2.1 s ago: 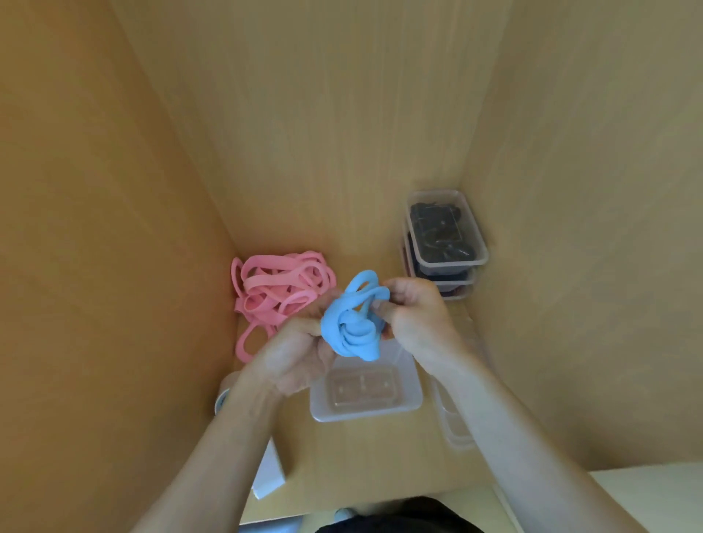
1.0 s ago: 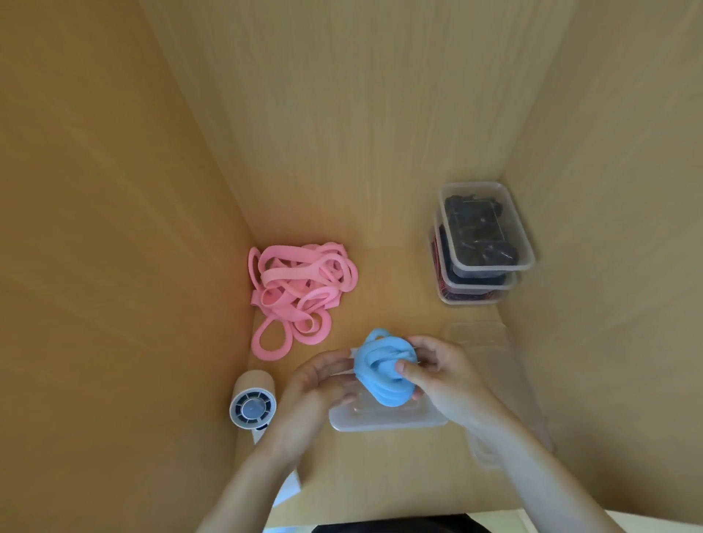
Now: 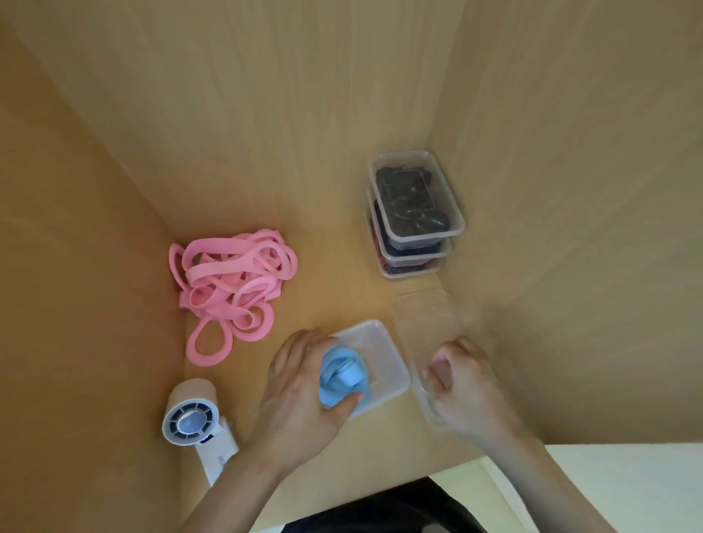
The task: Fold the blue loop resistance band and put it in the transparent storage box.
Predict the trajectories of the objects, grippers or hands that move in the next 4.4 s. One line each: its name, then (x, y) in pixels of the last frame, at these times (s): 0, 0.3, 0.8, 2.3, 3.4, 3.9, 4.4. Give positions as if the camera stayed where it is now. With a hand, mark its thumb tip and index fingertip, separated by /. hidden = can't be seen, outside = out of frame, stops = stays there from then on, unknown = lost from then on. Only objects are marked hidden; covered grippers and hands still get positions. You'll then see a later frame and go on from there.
blue loop resistance band: (343, 376) (343, 377) (340, 379) (335, 377) (335, 377) (335, 377) (335, 388)
transparent storage box: (357, 368) (358, 371) (357, 371) (336, 382) (338, 377) (334, 382) (337, 387)
transparent box lid: (435, 349) (444, 352) (433, 352) (340, 377) (339, 374) (334, 378) (337, 383)
left hand: (357, 394)/(339, 341) (362, 425)/(330, 338) (362, 410)/(328, 337) (316, 390)/(275, 343) (356, 393)/(318, 331) (331, 376)/(314, 327) (305, 364)/(299, 328)
right hand: (427, 371)/(434, 373) (419, 386)/(431, 390) (440, 388)/(437, 379) (387, 335)/(378, 325) (376, 347)/(363, 316) (337, 370)/(337, 327) (327, 424)/(317, 347)

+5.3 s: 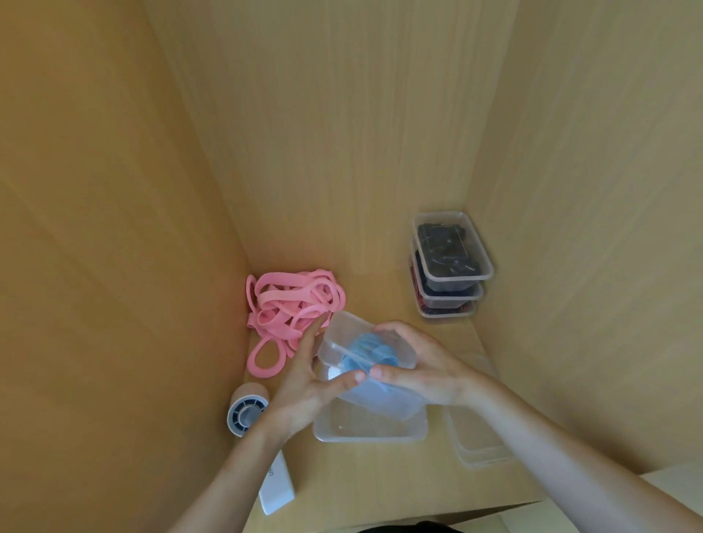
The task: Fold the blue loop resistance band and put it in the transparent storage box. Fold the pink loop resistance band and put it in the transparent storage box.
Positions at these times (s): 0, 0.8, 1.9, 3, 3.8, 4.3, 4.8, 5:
blue loop resistance band: (369, 357) (362, 331) (456, 219) (467, 198) stops
transparent storage box: (370, 366) (362, 326) (456, 213) (472, 205) stops
transparent box lid: (369, 352) (365, 317) (460, 212) (473, 202) stops
bunch of pink loop resistance bands: (294, 300) (294, 300) (294, 300) (296, 305) (358, 229) (392, 218) (382, 248) (367, 245)
tangle of pink loop resistance bands: (288, 319) (288, 319) (288, 319) (288, 319) (303, 315) (298, 318) (303, 308) (296, 300)
left hand: (365, 372)/(332, 315) (352, 336)/(344, 300) (312, 347)/(321, 335) (273, 369)/(285, 361) (288, 281)/(299, 273) (316, 292)/(312, 287) (312, 267)/(309, 258) (307, 234)/(311, 224)
right hand: (370, 375)/(372, 332) (374, 358)/(369, 301) (442, 266)/(453, 230) (312, 300)/(302, 306) (387, 159)/(384, 173) (414, 148)/(416, 164) (385, 179)/(385, 203) (373, 175)/(373, 197)

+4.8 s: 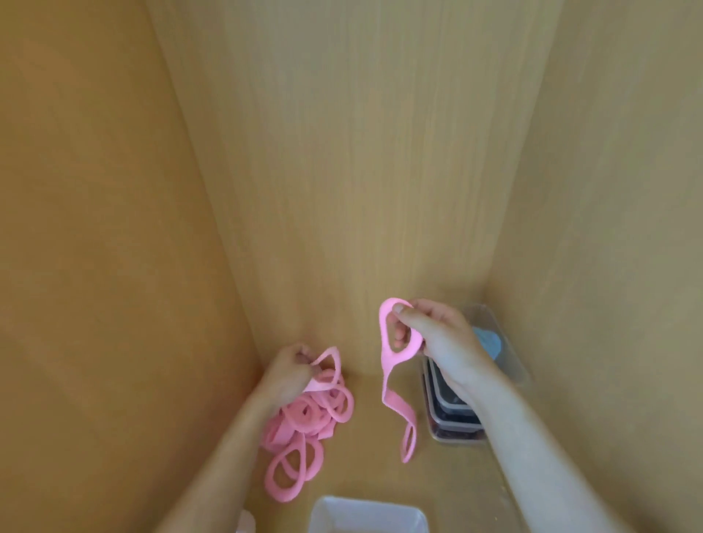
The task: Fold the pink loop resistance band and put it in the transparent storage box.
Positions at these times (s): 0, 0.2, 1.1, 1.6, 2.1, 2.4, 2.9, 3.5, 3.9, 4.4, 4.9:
bunch of pink loop resistance bands: (388, 376) (373, 370) (350, 367) (411, 366) (426, 372) (409, 367) (390, 363) (376, 350) (378, 315) (385, 275) (382, 276)
tangle of pink loop resistance bands: (305, 421) (296, 423) (293, 406) (293, 406) (293, 406) (293, 406) (311, 410) (319, 439) stops
left hand: (318, 375)/(316, 367) (314, 350)/(319, 340) (360, 303)/(355, 303) (360, 352)/(369, 352) (383, 403)/(384, 389) (377, 401)/(377, 390) (345, 303)/(350, 301) (368, 299)/(370, 293) (352, 308)/(351, 284) (403, 295)/(405, 283) (391, 285)/(390, 257)
right hand: (394, 310)/(393, 332) (382, 303)/(381, 324) (390, 303)/(377, 300) (453, 296)/(436, 293) (445, 323)/(439, 326) (430, 316)/(420, 324) (385, 296)/(385, 293) (355, 272)/(359, 271) (387, 225)/(382, 236) (395, 153)/(398, 159) (463, 157)/(458, 141)

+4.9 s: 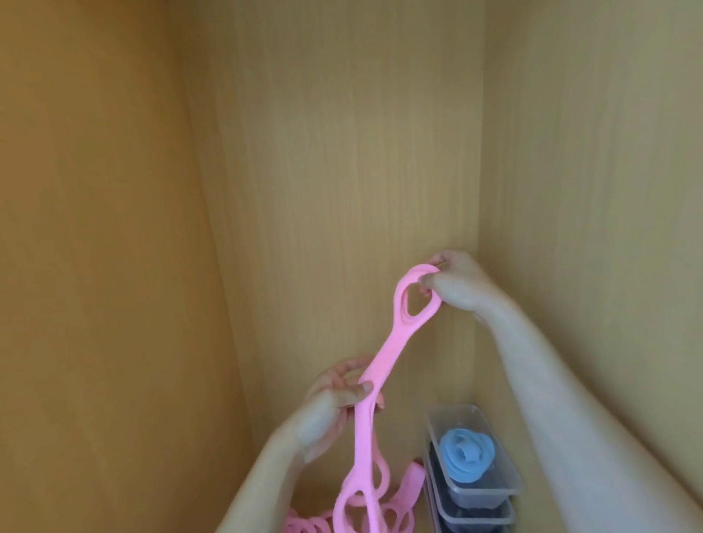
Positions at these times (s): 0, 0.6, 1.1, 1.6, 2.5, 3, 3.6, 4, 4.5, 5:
bunch of pink loop resistance bands: (371, 385) (371, 421) (376, 429) (374, 432) (366, 424) (364, 432) (382, 483) (370, 488) (367, 496) (357, 524)
left hand: (379, 392)/(378, 366) (368, 351)/(375, 341) (373, 357)/(382, 346) (380, 358)/(389, 350) (357, 344)/(364, 337) (345, 345)/(350, 347) (385, 479)/(353, 421) (376, 498)/(376, 464) (353, 499)/(355, 464) (343, 516)/(356, 511)
right hand: (426, 286)/(420, 276) (412, 419)/(397, 422) (384, 438)/(371, 444) (385, 446)/(373, 441) (361, 471)/(355, 446) (361, 455)/(352, 451) (371, 462)/(361, 471) (356, 497)/(350, 490) (368, 505)/(355, 495) (392, 510)/(384, 448)

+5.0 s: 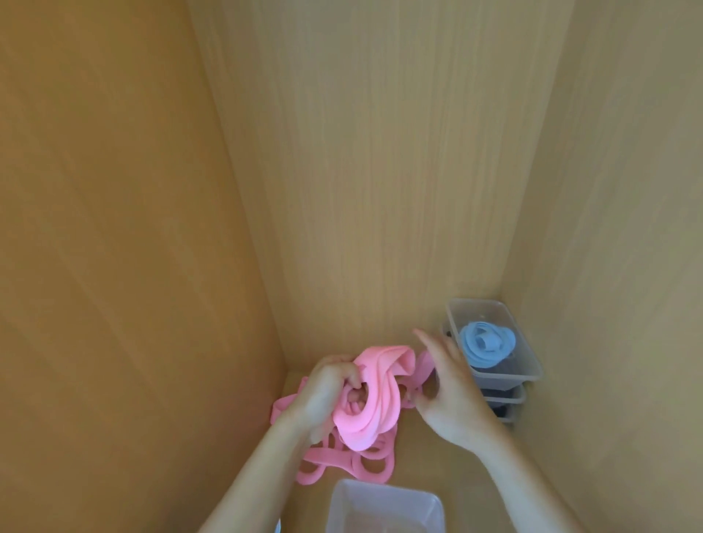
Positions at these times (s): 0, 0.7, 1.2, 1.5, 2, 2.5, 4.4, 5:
bunch of pink loop resistance bands: (373, 396) (375, 397) (395, 393) (395, 395) (380, 400) (379, 431) (395, 494) (396, 499)
left hand: (361, 389)/(373, 385) (355, 377)/(358, 353) (399, 388)/(374, 351) (394, 400)/(381, 397) (374, 412)/(374, 394) (372, 439)/(368, 410) (371, 502)/(371, 455) (388, 505)/(373, 489)
right hand: (407, 387)/(403, 334) (394, 376)/(375, 380) (398, 391)/(390, 373) (393, 395)/(392, 369) (383, 397)/(381, 382) (386, 427)/(376, 418) (389, 478)/(373, 459) (388, 513)/(387, 477)

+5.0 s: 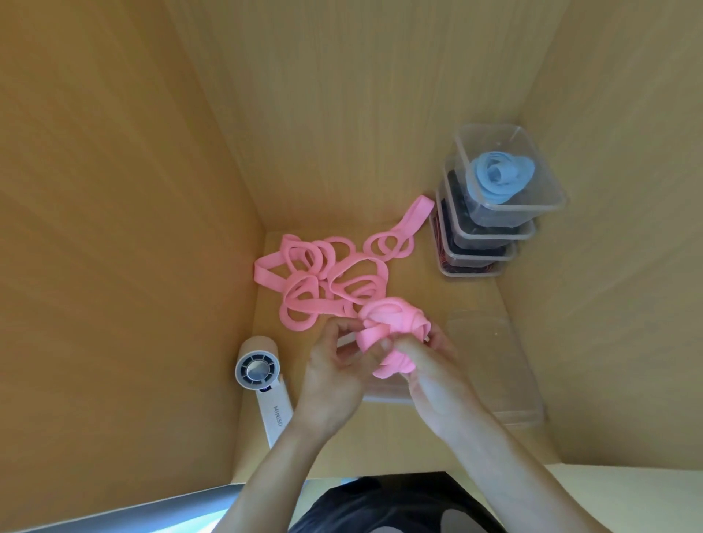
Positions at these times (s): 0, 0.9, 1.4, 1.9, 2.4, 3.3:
bunch of pink loop resistance bands: (393, 335) (385, 366) (381, 365) (384, 366) (384, 364) (379, 365)
transparent storage box: (387, 379) (388, 368) (392, 368) (389, 367) (391, 364) (379, 366)
transparent box lid: (494, 368) (494, 368) (494, 368) (499, 370) (461, 356) (381, 378)
left hand: (389, 340)/(371, 328) (382, 382)/(371, 356) (392, 388)/(379, 346) (405, 400)/(370, 341) (405, 386)/(371, 329) (357, 356)/(332, 318)
right hand: (387, 347)/(384, 318) (394, 368)/(399, 350) (436, 382)/(422, 362) (469, 423)/(482, 424) (478, 393)/(480, 396) (435, 357)/(441, 350)

